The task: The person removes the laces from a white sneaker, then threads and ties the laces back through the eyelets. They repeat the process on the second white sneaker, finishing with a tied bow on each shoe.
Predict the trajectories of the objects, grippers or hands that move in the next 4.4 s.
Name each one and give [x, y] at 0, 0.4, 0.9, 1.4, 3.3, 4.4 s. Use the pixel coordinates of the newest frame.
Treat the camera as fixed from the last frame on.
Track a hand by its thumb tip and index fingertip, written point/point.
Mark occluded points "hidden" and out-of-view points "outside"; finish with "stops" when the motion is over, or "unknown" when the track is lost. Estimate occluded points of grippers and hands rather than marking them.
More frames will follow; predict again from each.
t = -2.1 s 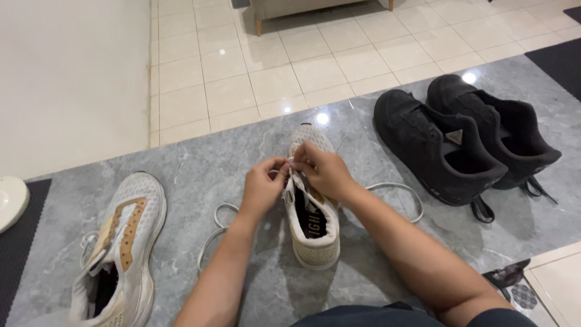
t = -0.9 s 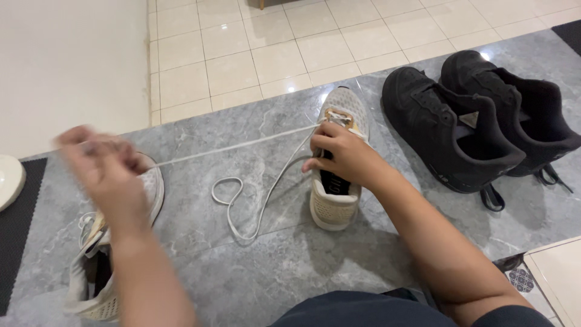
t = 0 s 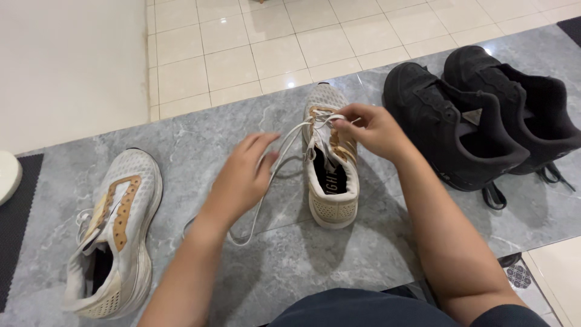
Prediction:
white shoelace: [296, 133] [315, 125] [301, 129] [284, 133] [249, 131] [332, 127]
left hand: [275, 155]/[275, 135] [307, 121]/[303, 125] [298, 124]/[293, 135] [265, 135]/[261, 146] [77, 158]/[35, 126] [331, 128]/[327, 125]
right hand: [337, 124]/[335, 120] [337, 118]/[337, 119] [332, 119]/[338, 119] [324, 135]/[324, 117] [332, 134]/[342, 133] [341, 131]/[345, 134]

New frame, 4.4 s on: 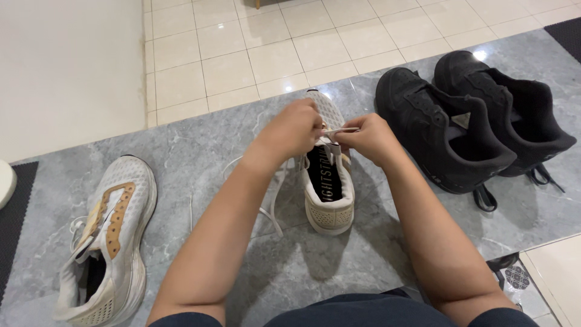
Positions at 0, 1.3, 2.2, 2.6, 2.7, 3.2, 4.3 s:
white shoelace: [325, 133] [330, 136] [331, 137] [331, 138] [332, 138] [333, 135] [360, 153]
left hand: [324, 134]/[320, 131] [330, 139]/[325, 137] [329, 139]/[325, 138] [330, 138]/[325, 139] [331, 137]/[326, 139] [325, 138]/[329, 118] [317, 150]/[314, 108]
right hand: [334, 137]/[338, 139] [342, 134]/[341, 136] [344, 138]/[340, 136] [343, 138]/[339, 136] [342, 139]/[338, 138] [341, 136]/[340, 136] [431, 117]/[426, 102]

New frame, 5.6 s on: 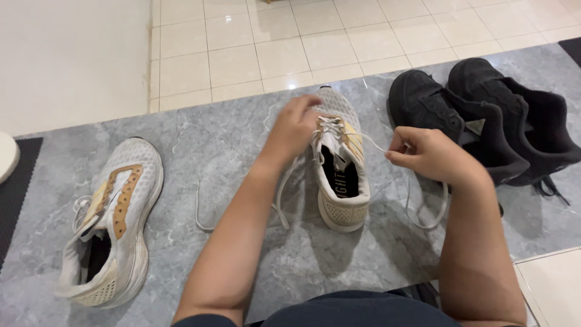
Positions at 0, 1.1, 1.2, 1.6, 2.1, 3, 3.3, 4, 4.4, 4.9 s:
white shoelace: [354, 134] [340, 130] [341, 129] [323, 131] [327, 129] [327, 129] [328, 131] [319, 134] [320, 135] [323, 139]
left hand: [319, 116]/[318, 103] [310, 132]/[316, 126] [309, 129]/[308, 131] [324, 139]/[308, 125] [321, 147]/[327, 126] [318, 151]/[321, 126] [323, 156]/[327, 144] [313, 138]/[307, 126] [315, 139]/[310, 127] [320, 141]/[309, 121]
right hand: [385, 156]/[392, 153] [375, 133]/[362, 141] [369, 130]/[361, 143] [336, 168]/[335, 146] [333, 168]/[340, 139] [352, 154]/[340, 149] [355, 124]/[351, 110] [334, 142]/[331, 135] [330, 141]/[328, 135] [330, 143]/[330, 141]

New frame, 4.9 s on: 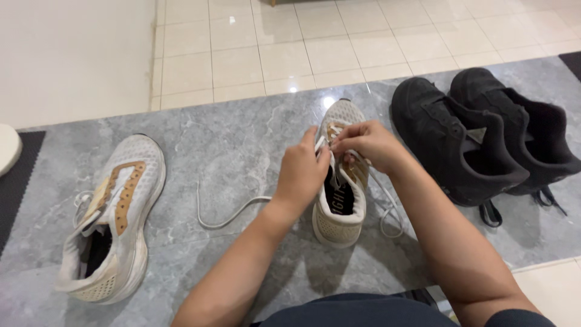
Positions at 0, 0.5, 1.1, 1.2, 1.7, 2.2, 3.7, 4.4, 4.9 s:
white shoelace: [329, 144] [327, 150] [322, 142] [317, 140] [323, 151] [286, 149] [300, 153] [296, 151] [245, 134]
left hand: [325, 147]/[314, 126] [327, 147]/[323, 147] [316, 142]/[316, 143] [299, 133]/[297, 131] [316, 147]/[316, 145] [240, 149]/[243, 149] [288, 156]/[281, 163] [294, 145]/[287, 155] [8, 122]/[23, 130]
right hand: [335, 148]/[334, 146] [336, 157]/[332, 154] [331, 154]/[333, 142] [332, 154]/[334, 142] [339, 136]/[336, 129] [335, 136]/[328, 125] [337, 136]/[329, 124] [335, 136]/[329, 126] [333, 141]/[329, 129]

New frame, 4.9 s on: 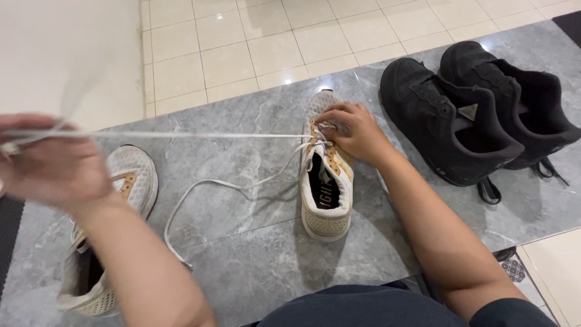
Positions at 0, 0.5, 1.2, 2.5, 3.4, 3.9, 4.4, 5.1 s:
white shoelace: [236, 136] [230, 144] [307, 142] [325, 144] [340, 140] [343, 146] [355, 140] [358, 159]
left hand: outside/[11, 154] outside [303, 138]/[308, 125] [338, 145]/[336, 144] [350, 146]/[347, 148] [349, 148]/[348, 130] [360, 176]/[357, 137] [360, 171]/[350, 134]
right hand: [324, 136]/[319, 124] [324, 138]/[319, 125] [327, 143]/[326, 127] [347, 164]/[349, 150] [356, 163]/[354, 147] [359, 156]/[353, 148] [389, 132]/[388, 131] [436, 140]/[449, 124]

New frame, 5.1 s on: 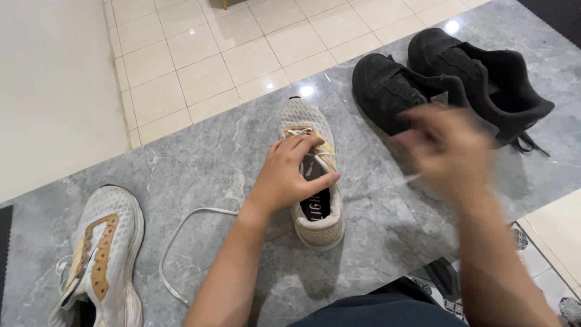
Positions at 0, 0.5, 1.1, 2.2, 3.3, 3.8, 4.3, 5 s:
white shoelace: [331, 165] [335, 144] [323, 154] [295, 165] [288, 164] [265, 163] [273, 168] [280, 172]
left hand: [334, 178]/[319, 142] [332, 181]/[313, 130] [301, 172]/[282, 145] [291, 169]/[294, 163] [282, 166]/[284, 166] [176, 133]/[179, 130] unknown
right hand: [402, 138]/[412, 121] [380, 119]/[381, 129] [395, 136]/[403, 131] [300, 169]/[301, 161] [297, 171]/[296, 158] [303, 181]/[283, 163] [304, 190]/[288, 168] [306, 178]/[290, 140]

